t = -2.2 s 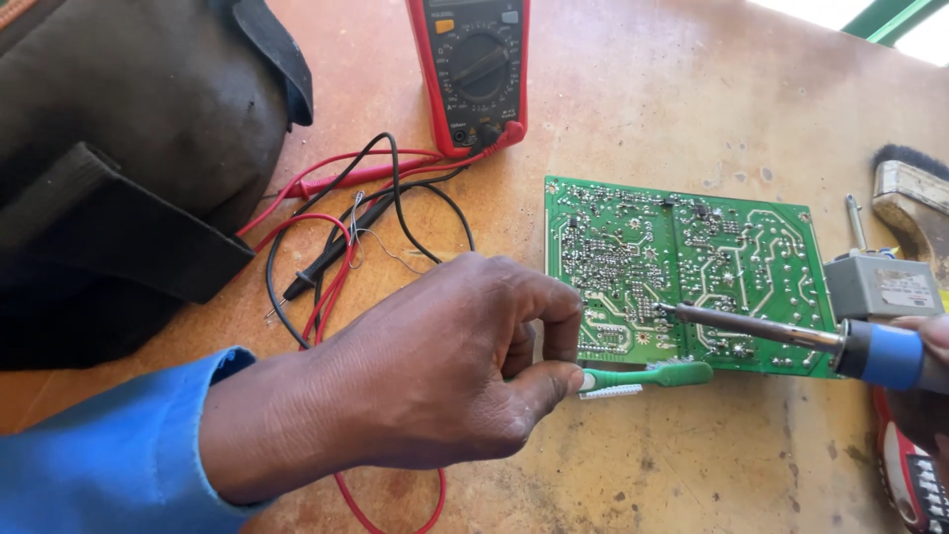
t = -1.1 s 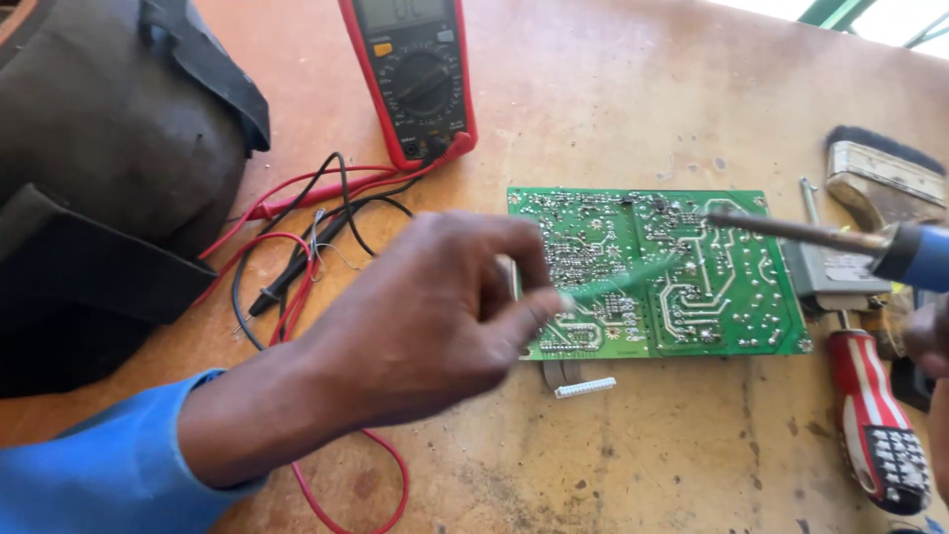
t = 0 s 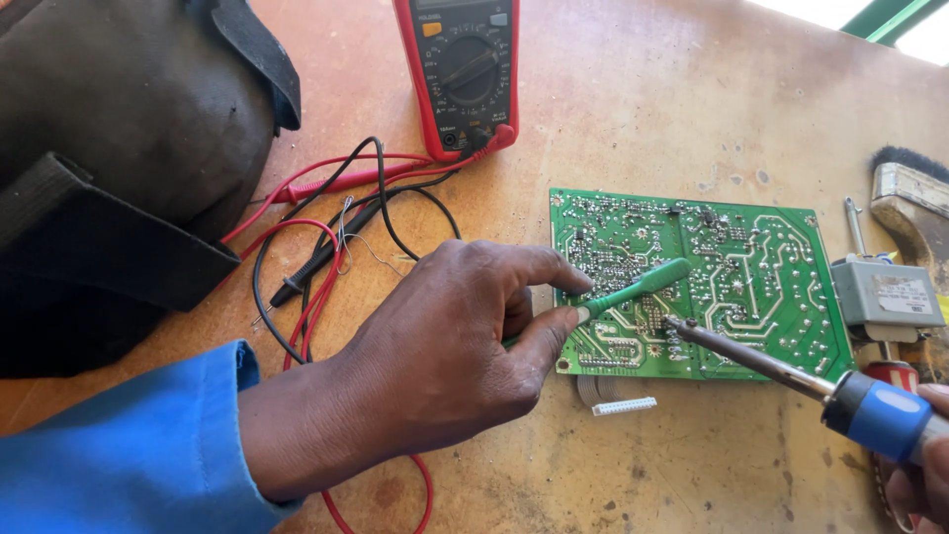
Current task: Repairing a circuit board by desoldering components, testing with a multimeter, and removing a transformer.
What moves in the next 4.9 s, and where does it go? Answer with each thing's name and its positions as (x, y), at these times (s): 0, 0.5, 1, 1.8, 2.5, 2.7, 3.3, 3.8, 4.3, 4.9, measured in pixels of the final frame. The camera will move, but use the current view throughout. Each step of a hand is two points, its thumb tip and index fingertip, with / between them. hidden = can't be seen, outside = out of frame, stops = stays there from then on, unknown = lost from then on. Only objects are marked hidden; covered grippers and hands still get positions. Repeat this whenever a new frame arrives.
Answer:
green toothbrush: (590, 309) (589, 311) (576, 351) (647, 321) (620, 278) (620, 298) (624, 311) (640, 339) (649, 327) (684, 328)
blue-handled soldering iron: hidden hidden (860, 405) (930, 373) (931, 360) (920, 346) (911, 341) (921, 343) outside outside
left hand: (579, 325)/(587, 310) (569, 328)/(589, 303) (543, 364)/(524, 380) (651, 328)/(632, 341) (611, 291)/(588, 308) (601, 312)/(588, 324) (603, 324)/(589, 336) (621, 352)/(600, 361) (623, 342)/(605, 351) (664, 335)/(649, 349)

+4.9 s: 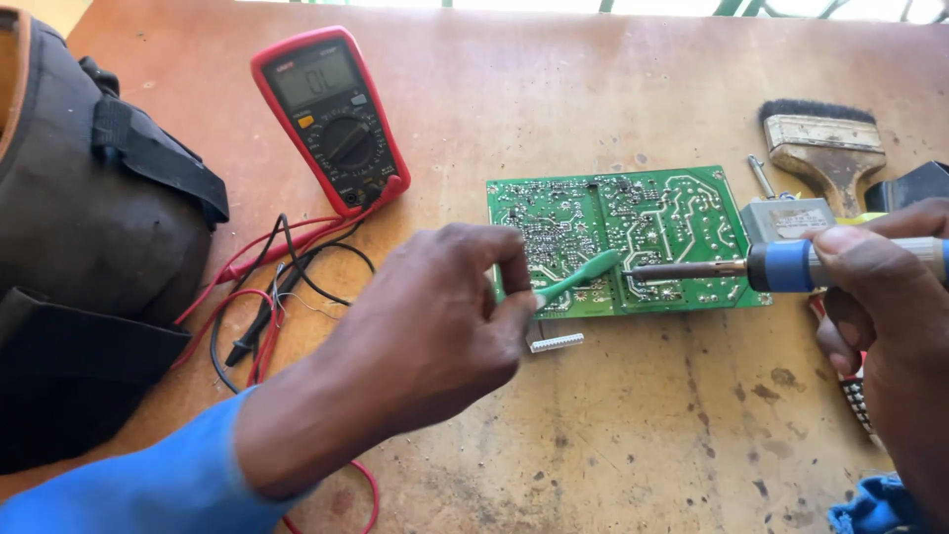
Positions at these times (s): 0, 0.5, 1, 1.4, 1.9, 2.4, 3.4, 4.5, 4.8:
green toothbrush: (543, 297) (513, 267) (513, 284) (509, 275) (574, 330) (585, 281) (493, 231) (542, 271) (580, 298)
blue-handled soldering iron: (786, 266) (785, 259) (774, 261) (798, 257) (880, 221) (941, 222) outside outside outside
left hand: (530, 306)/(517, 321) (508, 278)/(482, 297) (501, 303)/(486, 313) (498, 289)/(482, 301) (561, 346)/(558, 363) (568, 292)/(569, 305) (493, 236)/(474, 258) (533, 281)/(519, 300) (620, 347)/(576, 390)
right hand: (841, 229)/(859, 250) (855, 226)/(849, 243) (841, 235)/(811, 245) (881, 226)/(828, 235) outside/(948, 208) outside/(934, 210) outside outside outside

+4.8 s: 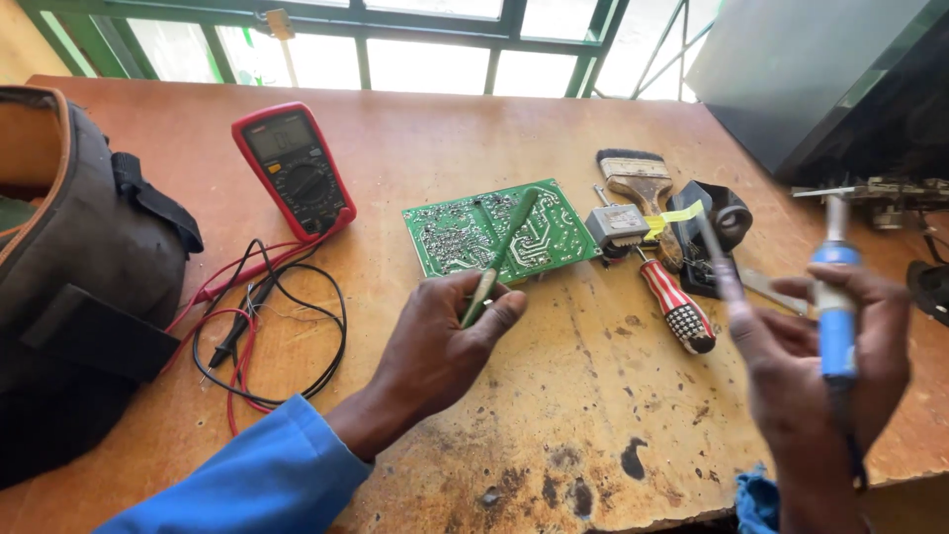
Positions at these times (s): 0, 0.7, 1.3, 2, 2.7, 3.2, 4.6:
green toothbrush: (494, 267) (374, 194) (382, 219) (550, 316) (537, 312) (583, 307) (500, 305)
blue-handled soldering iron: (835, 282) (584, 276) (575, 279) (783, 268) (725, 241) stops
green circuit board: (500, 234) (500, 234) (500, 234) (500, 234) (500, 234) (500, 234) (443, 181)
clear-handled tester screwdriver: (724, 270) (398, 284) (399, 315) (384, 328) (384, 328) (384, 328) (351, 323)
left hand: (522, 295)/(499, 330) (407, 203)/(407, 248) (404, 261)/(389, 255) (537, 338)/(516, 364) (528, 327)/(512, 342) (524, 301)/(498, 200) (409, 215)/(440, 204)
right hand: (728, 290)/(815, 270) (539, 307)/(566, 282) (565, 304)/(560, 290) (798, 258)/(786, 251) (716, 259)/(683, 267) (604, 289)/(609, 285) (386, 395)/(404, 375)

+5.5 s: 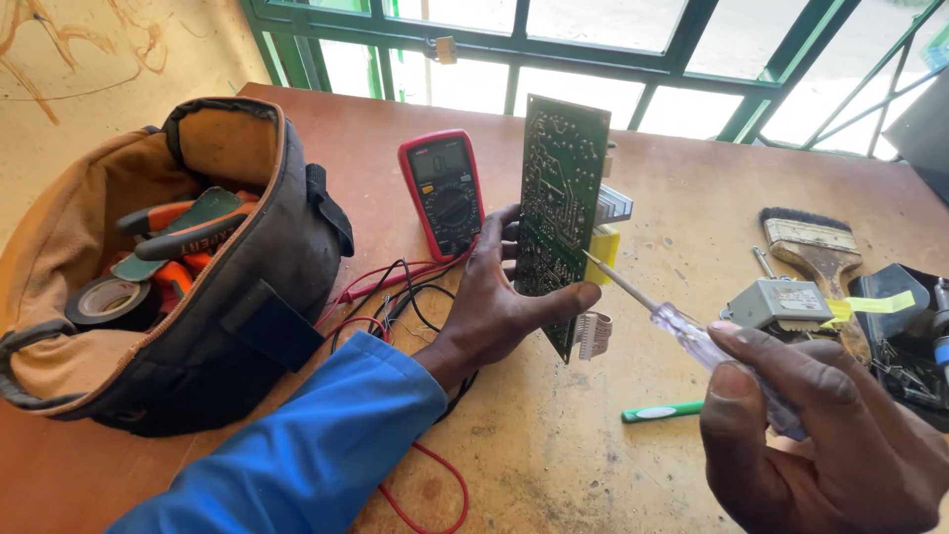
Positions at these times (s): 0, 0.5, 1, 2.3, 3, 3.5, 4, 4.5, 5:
green circuit board: (562, 223) (566, 223) (564, 221) (572, 239) (569, 213) (602, 250) (641, 279) (664, 277) (628, 276)
clear-handled tester screwdriver: (679, 326) (637, 332) (628, 320) (687, 362) (705, 311) (743, 265) (721, 281) (788, 193) hidden
yellow transformer: (602, 255) (612, 263) (603, 269) (600, 307) (608, 286) (648, 311) (683, 352) hidden hidden
left hand: (589, 294)/(538, 209) (599, 303)/(527, 208) (590, 309)/(531, 207) (584, 343)/(563, 206) (589, 317)/(528, 188) (629, 369)/(595, 230) (649, 390)/(602, 252) (649, 400)/(600, 252) (654, 397)/(567, 250)
right hand: (731, 359)/(723, 322) (635, 360)/(644, 315) (646, 345)/(631, 312) (711, 369)/(713, 338) (764, 347)/(740, 294) (676, 362)/(695, 328) (648, 370)/(655, 307) (663, 368)/(665, 366) (707, 369)/(692, 355)

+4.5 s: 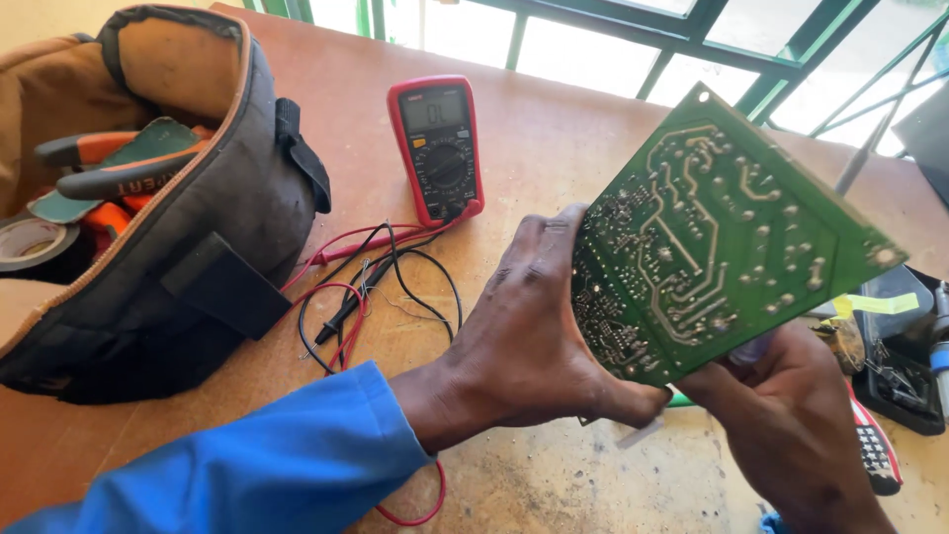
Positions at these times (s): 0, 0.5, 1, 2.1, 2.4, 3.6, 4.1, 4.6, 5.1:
green circuit board: (690, 260) (660, 253) (659, 262) (656, 250) (609, 192) (551, 242) (555, 253) (590, 221) (612, 214)
clear-handled tester screwdriver: (851, 172) hidden hidden hidden (835, 241) (807, 282) (807, 270) (902, 281) (915, 318)
yellow transformer: hidden hidden hidden hidden (705, 301) (667, 322) (677, 315) (722, 315) (734, 329)
left hand: (654, 395)/(611, 227) (664, 394)/(575, 221) (653, 392)/(562, 191) (648, 373)/(593, 218) (619, 301)/(546, 198) (616, 306)/(617, 265) (596, 335)/(535, 204) (608, 318)/(561, 146) (603, 319)/(582, 134)
right hand: (661, 357)/(662, 354) (708, 361)/(692, 344) (676, 353)/(651, 283) (692, 343)/(717, 344) (697, 333)/(766, 314) (645, 345)/(755, 355) (660, 335)/(753, 352) (704, 334)/(796, 348) (722, 345)/(826, 348)

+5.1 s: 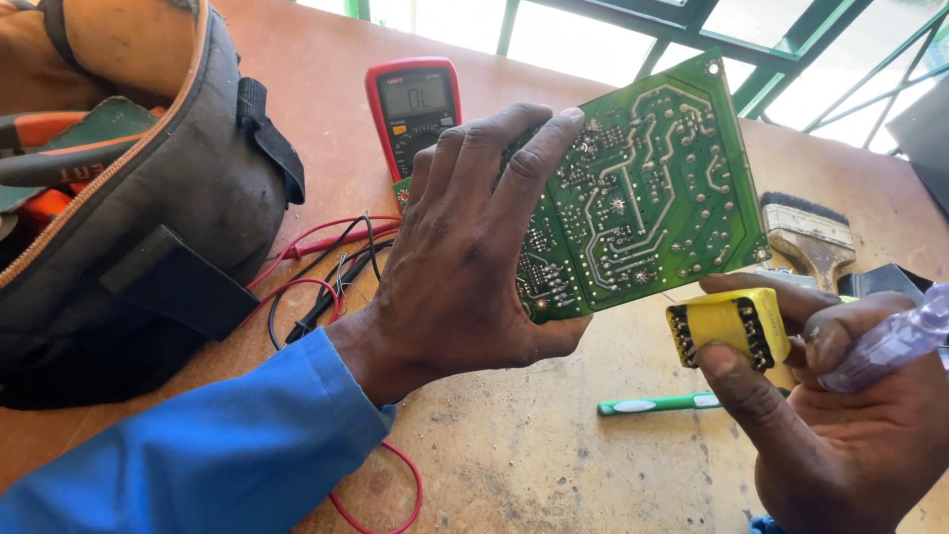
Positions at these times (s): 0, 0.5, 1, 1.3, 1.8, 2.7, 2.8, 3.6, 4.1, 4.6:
green circuit board: (601, 208) (597, 211) (595, 259) (596, 265) (603, 257) (610, 251) (610, 251) (558, 208) (549, 200) (572, 199)
clear-handled tester screwdriver: (919, 323) (926, 316) (928, 315) (924, 324) (916, 324) (903, 306) (903, 305) (713, 272) (713, 286) (770, 282)
yellow transformer: (727, 331) (747, 316) (748, 336) (749, 340) (750, 341) (732, 344) (732, 343) (628, 350) (650, 353) (676, 351)
left hand: (589, 319)/(569, 119) (590, 290)/(560, 143) (547, 224)/(669, 270) (548, 224)/(675, 268) (546, 237)/(662, 273) (549, 248)/(663, 281) (548, 248)/(659, 281) (523, 190)/(600, 212) (521, 178)/(573, 205) (580, 193)/(582, 213)
right hand: (713, 348)/(823, 353) (751, 342)/(845, 343) (761, 338)/(838, 349) (758, 351)/(840, 354) (768, 347)/(834, 350) (749, 339)/(808, 361) (748, 342)/(810, 358) (633, 362)/(633, 323) (649, 346)/(680, 361) (668, 378)/(732, 363)

